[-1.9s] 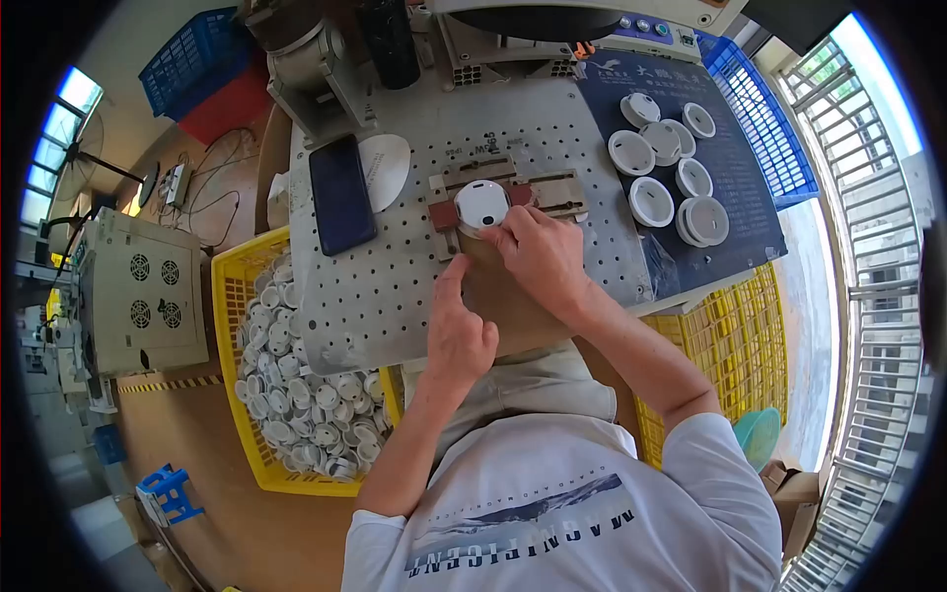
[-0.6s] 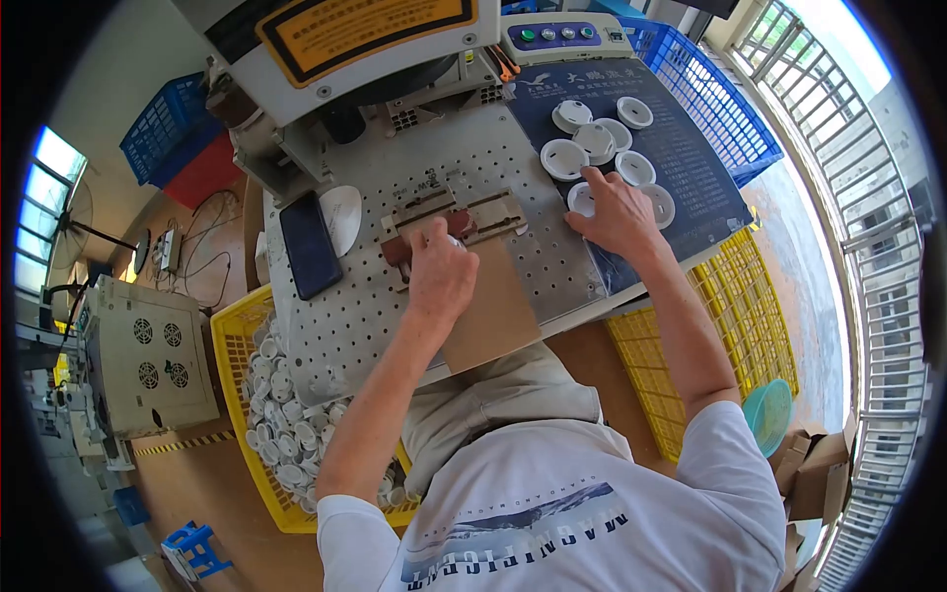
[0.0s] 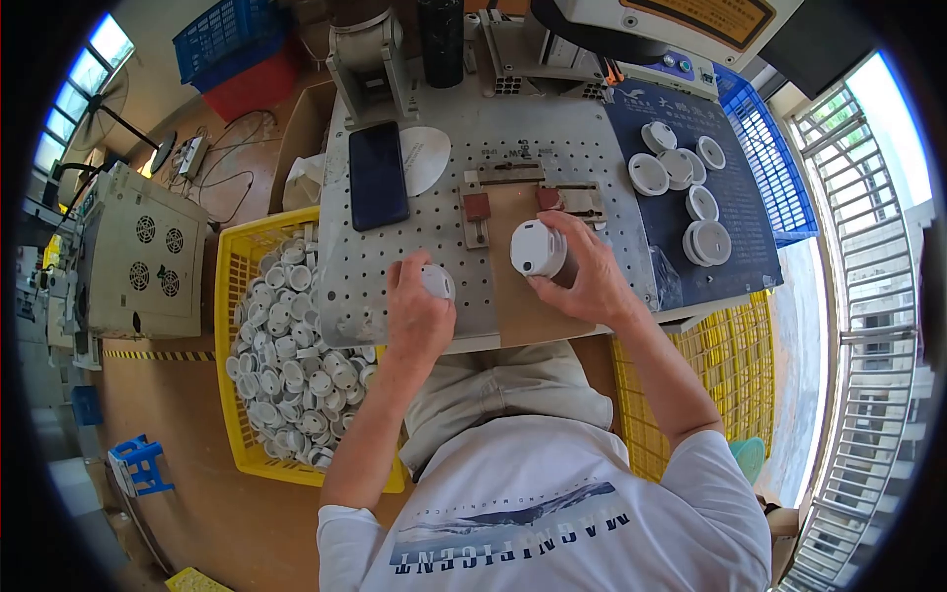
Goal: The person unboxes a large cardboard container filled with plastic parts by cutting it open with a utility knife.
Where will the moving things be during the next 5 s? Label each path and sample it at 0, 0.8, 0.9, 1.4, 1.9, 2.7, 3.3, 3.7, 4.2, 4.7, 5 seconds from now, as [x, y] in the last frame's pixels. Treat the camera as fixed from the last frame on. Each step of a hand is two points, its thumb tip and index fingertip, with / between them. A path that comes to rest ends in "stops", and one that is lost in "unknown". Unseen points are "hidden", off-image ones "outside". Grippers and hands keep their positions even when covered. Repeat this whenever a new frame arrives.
white round plastic cap: [537, 249] [512, 226] [512, 224] [506, 198] [513, 200] [520, 200] [544, 257] [411, 285] stops
white round plastic cap: [648, 173] [648, 173] [648, 173] [648, 173] [648, 173] [648, 173] [653, 170] [548, 249] [515, 241] [508, 209] [508, 202]
left hand: [441, 301]/[438, 291] [437, 300]/[438, 280] [437, 301]/[438, 281] [439, 300]/[439, 278] [442, 300]/[439, 283] [258, 323]/[251, 291] [543, 281]/[536, 275] [416, 304]/[412, 293] stops
right hand: [538, 280]/[543, 222] [515, 251]/[528, 222] [515, 248]/[526, 218] [507, 225]/[516, 199] [517, 223]/[542, 226] [522, 225]/[546, 227] [660, 186]/[663, 187] [589, 251]/[597, 244] [519, 271]/[523, 235] [507, 233]/[520, 202] [505, 228]/[522, 196]

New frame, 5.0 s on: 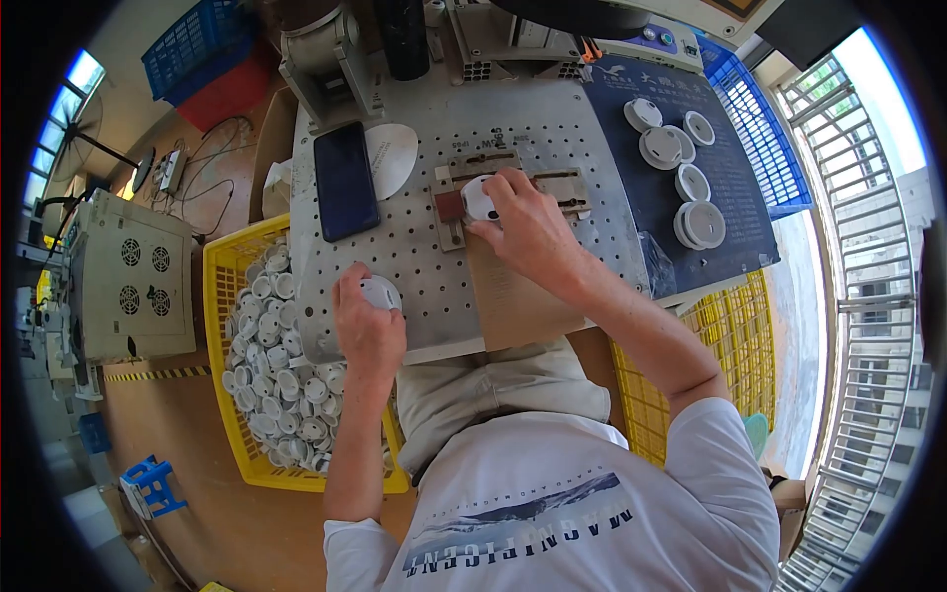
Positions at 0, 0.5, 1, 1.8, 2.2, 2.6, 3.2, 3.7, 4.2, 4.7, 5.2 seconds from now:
white round plastic cap: [379, 295] [378, 296] [248, 398] hidden hidden hidden hidden hidden hidden hidden hidden
white round plastic cap: [482, 198] [488, 199] [491, 197] [515, 274] [479, 286] [476, 286] [476, 285] [476, 285] [475, 285] [317, 370] hidden
white round plastic cap: [642, 114] [642, 114] [642, 114] [636, 110] [553, 205] [551, 245] [495, 240] [483, 212] [487, 198] stops
left hand: [387, 312]/[382, 303] [386, 312]/[381, 296] [229, 400]/[216, 380] [514, 297]/[512, 289] [481, 305]/[485, 278] [482, 309]/[479, 301] [481, 309]/[477, 297] [479, 308]/[473, 298] [479, 308]/[479, 286] [313, 388]/[307, 353] [395, 240]/[396, 223]
right hand: [481, 228]/[496, 192] [496, 226]/[529, 218] [499, 226]/[529, 220] [626, 115]/[636, 94] [551, 215]/[563, 184] [561, 275]/[555, 216] [510, 274]/[500, 225] [488, 235]/[486, 197] [497, 225]/[519, 220] [499, 224]/[526, 221] [524, 222]/[545, 217]

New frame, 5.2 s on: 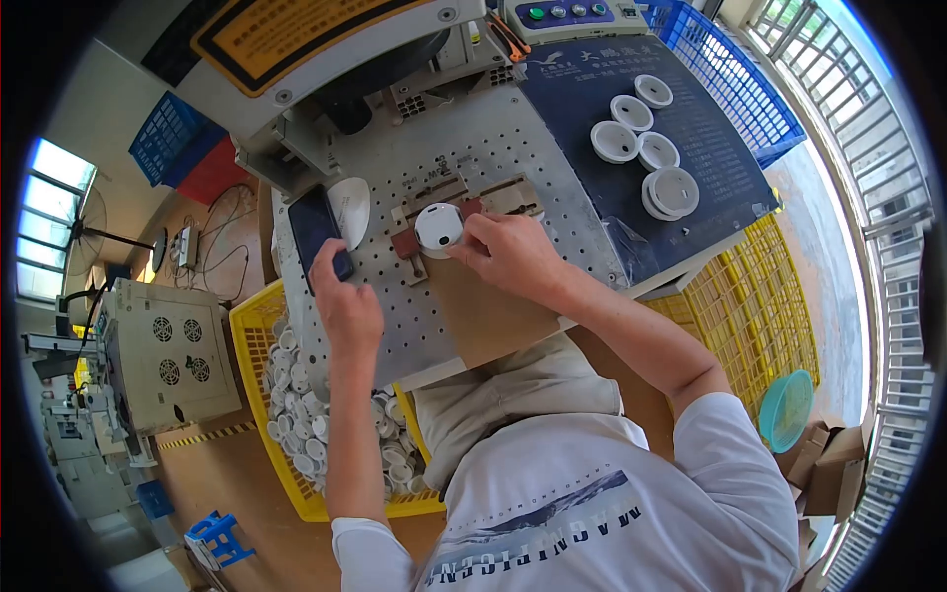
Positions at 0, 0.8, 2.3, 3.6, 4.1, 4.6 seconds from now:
white round plastic cap: [440, 226] [399, 327] [399, 329] hidden hidden hidden
white round plastic cap: [614, 142] [462, 280] [427, 231] [441, 228] [438, 310] [422, 318]
white round plastic cap: [657, 152] [657, 152] [657, 152] [657, 152] [657, 152] [628, 129]
left hand: [359, 286]/[357, 271] [407, 344]/[403, 343] [408, 345]/[401, 335] [413, 247]/[416, 238] [446, 329]/[445, 322] [425, 335]/[422, 333]
right hand: [466, 244]/[487, 234] [474, 266]/[480, 272] [440, 257]/[447, 236] [509, 247]/[525, 239] [618, 134]/[649, 107] [617, 137]/[622, 96]

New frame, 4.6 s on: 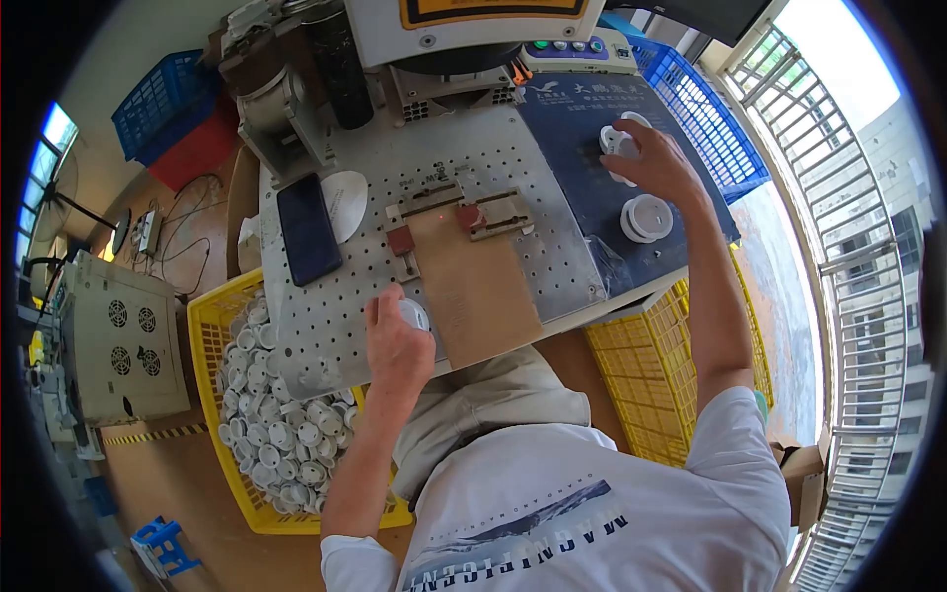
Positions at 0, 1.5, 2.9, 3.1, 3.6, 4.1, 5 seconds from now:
white round plastic cap: [620, 157] [428, 240] [442, 230] [440, 224] [442, 311] [428, 320] [385, 330]
white round plastic cap: [650, 216] [650, 216] [650, 216] [646, 218] [676, 230] [594, 253] [456, 275]
left hand: [412, 333]/[410, 330] [417, 339]/[414, 335] [417, 250]/[415, 242] [468, 234]/[462, 234] [440, 331]/[442, 317] [427, 341]/[427, 317] [395, 347]/[388, 335]
right hand: [611, 163]/[618, 127] [438, 264]/[430, 231] [569, 243]/[576, 231] [652, 226]/[660, 189] [667, 244]/[666, 199] [616, 263]/[587, 212] [469, 297]/[469, 266]

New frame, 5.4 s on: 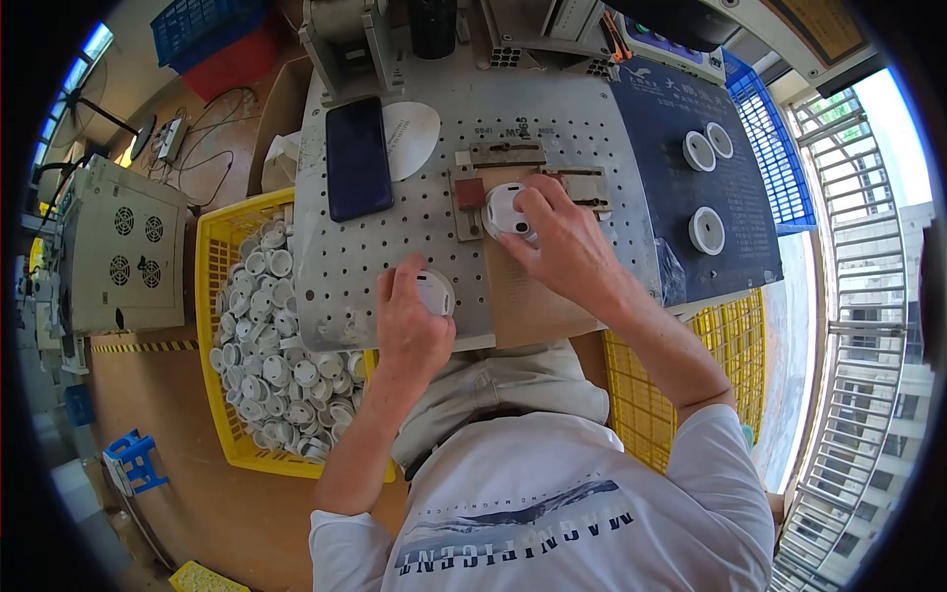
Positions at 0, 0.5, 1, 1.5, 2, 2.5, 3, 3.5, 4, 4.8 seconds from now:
white round plastic cap: [434, 293] [432, 293] [236, 372] hidden hidden hidden hidden hidden hidden hidden
white round plastic cap: [507, 210] [509, 188] [515, 187] [524, 192] [475, 295] hidden hidden hidden hidden hidden
white round plastic cap: [706, 231] [706, 231] [706, 231] [706, 231] [706, 231] [635, 223] [565, 302] [531, 254] [511, 207] [516, 190]
left hand: [430, 313]/[434, 281] [437, 314]/[433, 296] [208, 403]/[188, 383] [512, 202]/[506, 201] [462, 314]/[475, 290] [210, 366]/[201, 355] [424, 311]/[422, 291] [446, 297]/[437, 293] [447, 299]/[439, 293] [437, 296]/[436, 270]
right hand: [510, 238]/[526, 207] [506, 217]/[526, 195] [508, 219]/[554, 192] [615, 222]/[643, 196] [710, 229]/[720, 203] [641, 222]/[658, 207] [573, 342]/[575, 285] [541, 285]/[541, 235] [518, 235]/[518, 194] [526, 217]/[558, 220]

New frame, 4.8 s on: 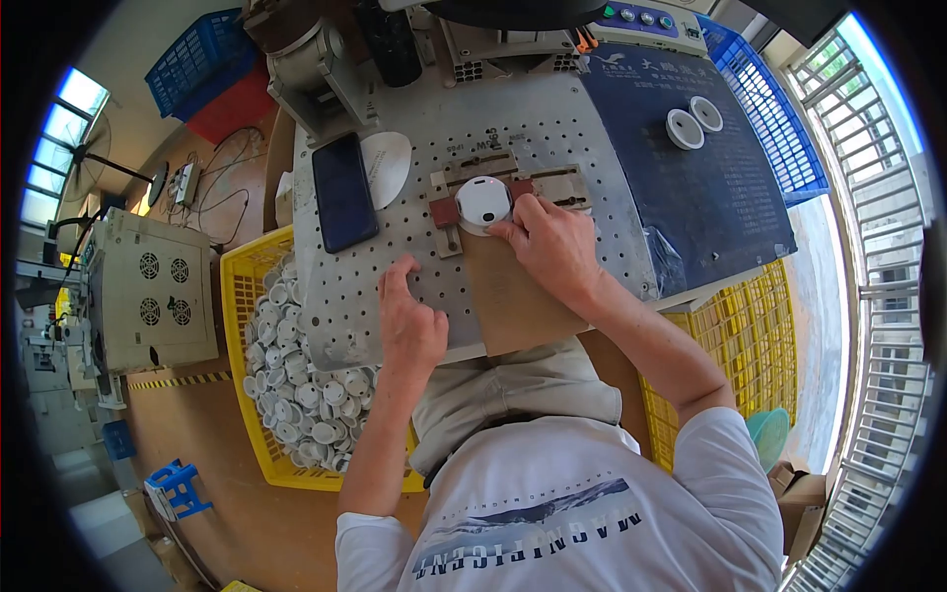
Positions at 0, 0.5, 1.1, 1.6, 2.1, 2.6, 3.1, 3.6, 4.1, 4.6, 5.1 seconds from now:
white round plastic cap: [482, 203] [489, 202] [487, 302] [438, 301] [435, 302] [436, 302] [435, 302] [276, 394] hidden hidden hidden
white round plastic cap: [684, 129] [684, 129] [670, 135] [557, 249] [486, 237] [474, 204] [482, 202] [484, 203] [484, 203] [508, 302] [455, 309]
white round plastic cap: [706, 114] [706, 114] [706, 114] [706, 114] [706, 114] [706, 114] [706, 114] [706, 114] [706, 114] [705, 114] [539, 254]
left hand: [424, 312]/[419, 288] [439, 273]/[432, 266] [489, 317]/[486, 309] [443, 322]/[438, 319] [447, 324]/[442, 324] [446, 326]/[443, 321] [445, 321]/[440, 311] [272, 407]/[258, 380] [430, 257]/[429, 237] [512, 324]/[510, 316] [458, 329]/[457, 309]
right hand: [496, 227]/[528, 225] [505, 227]/[532, 225] [677, 146]/[679, 144] [573, 234]/[598, 203] [493, 265]/[487, 227] [485, 237]/[477, 202] [493, 230]/[520, 227] [495, 231]/[522, 228] [528, 235]/[544, 230] [707, 130]/[717, 120] [559, 224]/[557, 242]

